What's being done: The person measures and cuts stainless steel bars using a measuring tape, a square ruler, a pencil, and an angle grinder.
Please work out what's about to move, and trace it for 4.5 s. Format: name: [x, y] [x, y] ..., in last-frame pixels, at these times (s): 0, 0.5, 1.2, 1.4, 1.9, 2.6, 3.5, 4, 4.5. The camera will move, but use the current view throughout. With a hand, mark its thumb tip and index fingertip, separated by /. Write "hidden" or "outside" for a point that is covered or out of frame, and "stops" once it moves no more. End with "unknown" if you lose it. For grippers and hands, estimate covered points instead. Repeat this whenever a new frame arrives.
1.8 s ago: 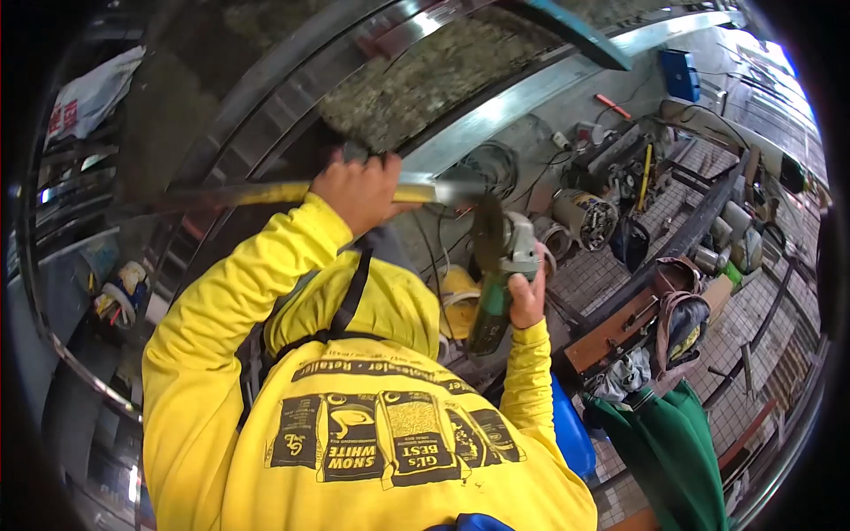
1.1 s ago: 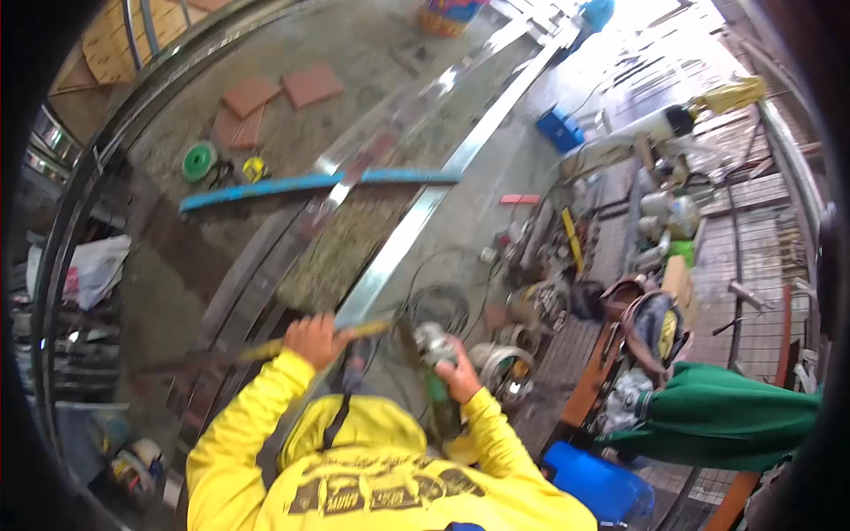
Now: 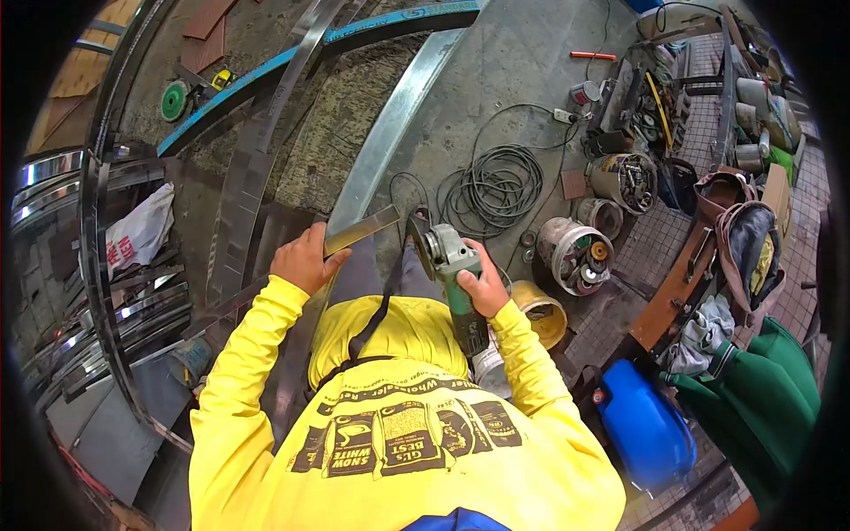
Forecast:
green angle grinder: [456, 276] [452, 264] [462, 274] [450, 267] [448, 267] [444, 273] [439, 266] [446, 267] [450, 275]
short stainless steel bar: [292, 263] [285, 266] [277, 255] [279, 258] [262, 258] stops
left hand: [350, 252]/[321, 227] [351, 251]/[319, 238] [341, 244]/[317, 234] [344, 247]/[318, 239] [333, 243]/[305, 243] [343, 249]/[316, 237] stops
right hand: [459, 273]/[460, 241] [447, 266]/[456, 227] [459, 267]/[467, 233] [446, 260]/[454, 228] [446, 262]/[453, 232] [442, 265]/[450, 236] [435, 255]/[445, 224] [440, 256]/[452, 224] [450, 271]/[459, 235]

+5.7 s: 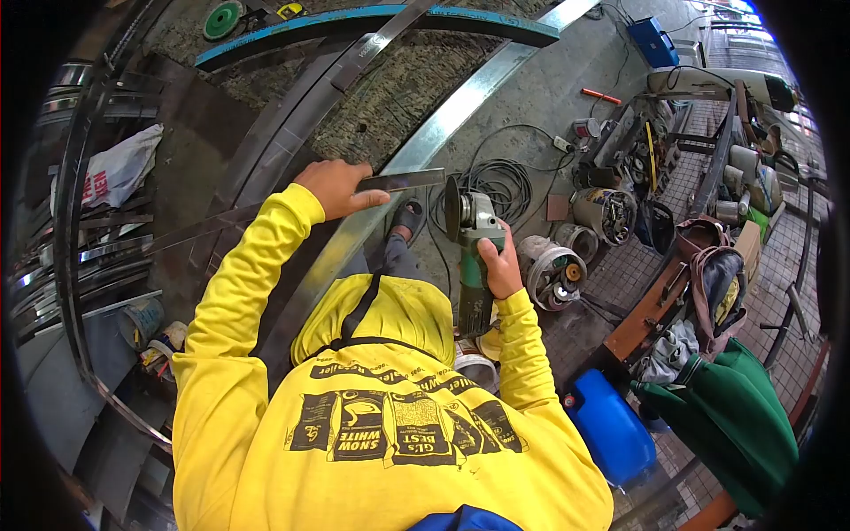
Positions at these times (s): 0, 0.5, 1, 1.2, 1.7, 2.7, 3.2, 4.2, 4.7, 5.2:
green angle grinder: [475, 252] [476, 249] [479, 249] [480, 246] [479, 262] [526, 270] [453, 301] [194, 434] [223, 447] [226, 448]
short stainless steel bar: [295, 203] [293, 202] [290, 203] [290, 202] [291, 199] [232, 265] [141, 415] [131, 385] stops
left hand: [388, 200]/[360, 179] [388, 201]/[361, 184] [390, 201]/[362, 185] [391, 202]/[362, 184] [391, 181]/[370, 174] [298, 277]/[271, 249] [132, 398]/[125, 401] [111, 381]/[116, 379] stops
right hand: [482, 240]/[484, 220] [484, 235]/[483, 213] [484, 235]/[486, 212] [485, 232]/[484, 211] [490, 251]/[488, 230] [549, 276]/[520, 247] [451, 293]/[420, 272] [157, 401]/[161, 380] [172, 424]/[174, 398] [181, 424]/[183, 399]

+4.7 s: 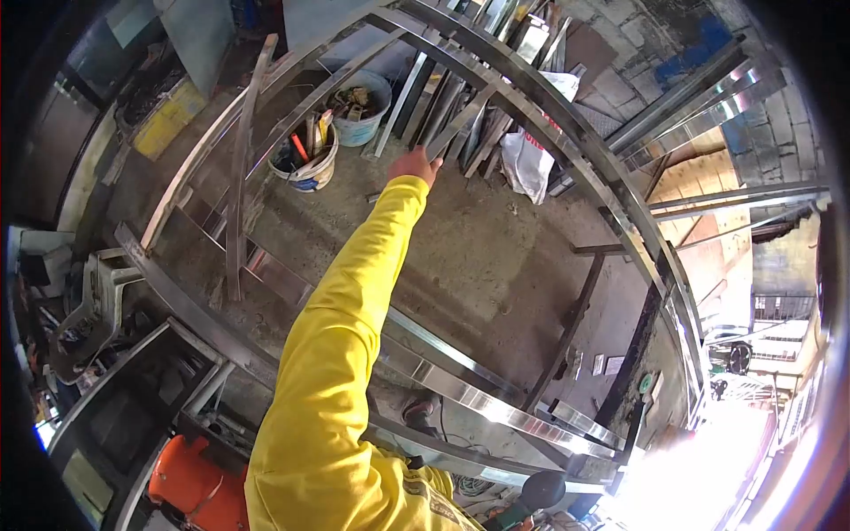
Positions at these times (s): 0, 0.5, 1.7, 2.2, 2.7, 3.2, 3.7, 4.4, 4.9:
green angle grinder: [521, 507] [514, 507] [494, 510] [483, 529] outside outside outside outside [623, 525]
short stainless steel bar: [405, 179] [399, 172] [433, 206] [487, 246] [647, 383] [689, 487] [691, 478] [706, 481] [708, 458]
left hand: [442, 160]/[418, 146] [434, 153]/[408, 142] [468, 184]/[443, 171] [523, 235]/[509, 214] [663, 383]/[655, 375] [684, 494]/[685, 488] [693, 481]/[693, 477] [706, 484]/[709, 478] [706, 463]/[707, 456]
right hand: [573, 479]/[564, 460] [560, 479]/[552, 461] [505, 512]/[496, 495] outside/[490, 520] outside outside outside outside/[614, 530] [624, 529]/[624, 522]

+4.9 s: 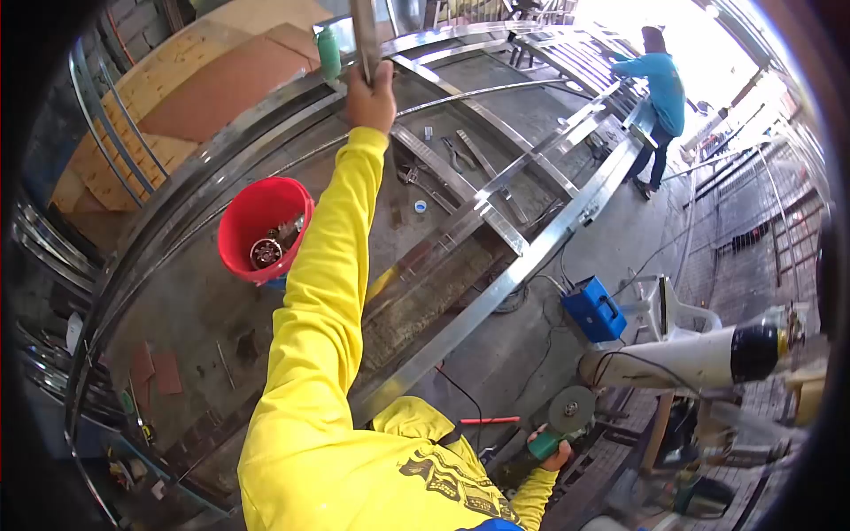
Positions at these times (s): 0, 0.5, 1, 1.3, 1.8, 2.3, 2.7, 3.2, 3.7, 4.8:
green angle grinder: [549, 438] [578, 364] [582, 354] [582, 354] [567, 347] stops
short stainless steel bar: [367, 60] [432, 158] [417, 185] [404, 189] [371, 183] [378, 178] [379, 178] [373, 183] [382, 182] [383, 188]
left hand: [389, 62]/[373, 67] [395, 122]/[409, 134] [376, 156]/[386, 164] [377, 152]/[375, 156] [369, 158]/[366, 162] stops
right hand: [566, 442]/[550, 422] [596, 362]/[574, 351] [601, 351]/[581, 344] [599, 352]/[579, 346] [586, 337]/[565, 336] [586, 338]/[565, 336] [585, 337]/[564, 338] [583, 329]/[563, 331] [583, 338]/[564, 338] [581, 330]/[563, 332]

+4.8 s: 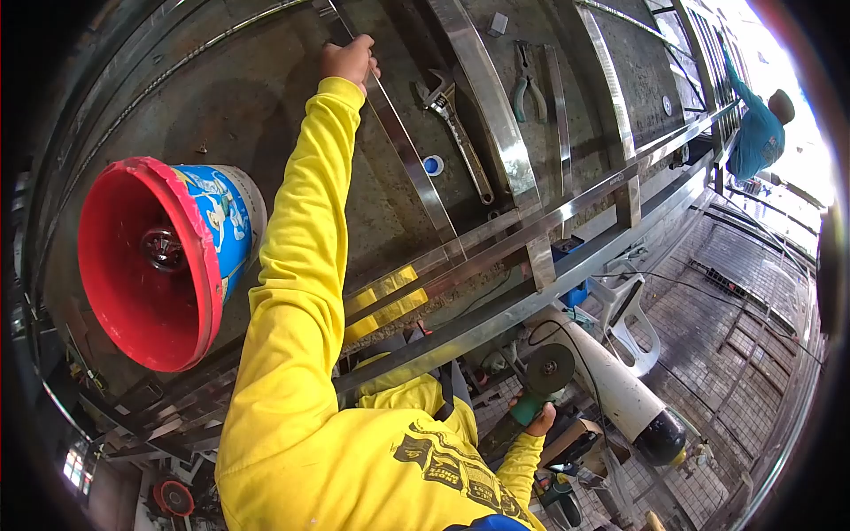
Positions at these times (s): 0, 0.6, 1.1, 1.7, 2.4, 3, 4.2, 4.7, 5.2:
green angle grinder: [530, 405] [532, 404] [530, 422] [453, 452] [247, 474] [187, 453] [137, 306] [132, 355] [132, 355]
short stainless steel bar: [380, 101] [346, 90] [358, 149] [358, 149] [358, 149] hidden hidden hidden hidden
left hand: [373, 36]/[366, 46] [354, 67]/[323, 79] [423, 244]/[383, 240] [405, 482]/[392, 471] [286, 492]/[258, 473] [226, 506]/[217, 489] [212, 479]/[216, 474] [218, 472]/[223, 468] [184, 483]/[188, 479]
right hand: [550, 406]/[534, 387] [555, 408]/[538, 388] [545, 433]/[535, 411] [477, 458]/[443, 444] [247, 491]/[239, 474] [183, 461]/[183, 450] [135, 318]/[145, 297] [158, 428]/[150, 412] [159, 429]/[153, 415]

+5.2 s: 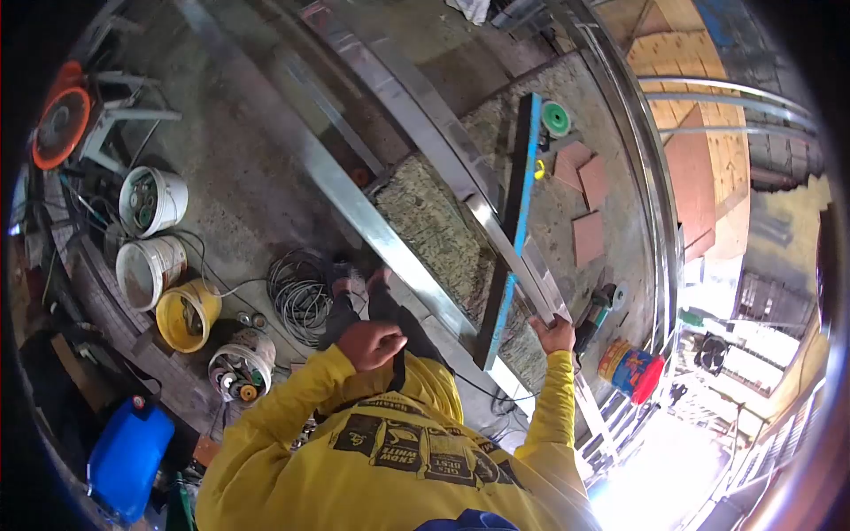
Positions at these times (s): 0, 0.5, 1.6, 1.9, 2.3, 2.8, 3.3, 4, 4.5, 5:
wide stainless steel tube: [518, 265] [533, 252] [409, 182] [409, 182] [409, 182] [409, 182] [409, 182] [409, 182] [409, 182] hidden
blue metal bar: [518, 232] [518, 232] [531, 228] [550, 226] [551, 219] [551, 219] [551, 219] [551, 219] [551, 219] hidden
yellow tape measure: [539, 170] [539, 170] [539, 170] [539, 170] [544, 173] [536, 170] [354, 131] [205, 31] outside outside
left hand: [405, 345]/[395, 344] [534, 294]/[552, 282] [428, 128]/[441, 114] [412, 116]/[429, 101] [445, 165]/[463, 140] [470, 155]/[468, 161] [336, 113]/[331, 117] [187, 23]/[218, 23] outside outside
right hand: [530, 320]/[549, 320] [537, 284]/[546, 282] [486, 300]/[492, 316] [515, 289]/[527, 304] [536, 171]/[553, 166] [520, 172]/[564, 170] [338, 132]/[361, 128] [202, 33]/[205, 32] outside outside

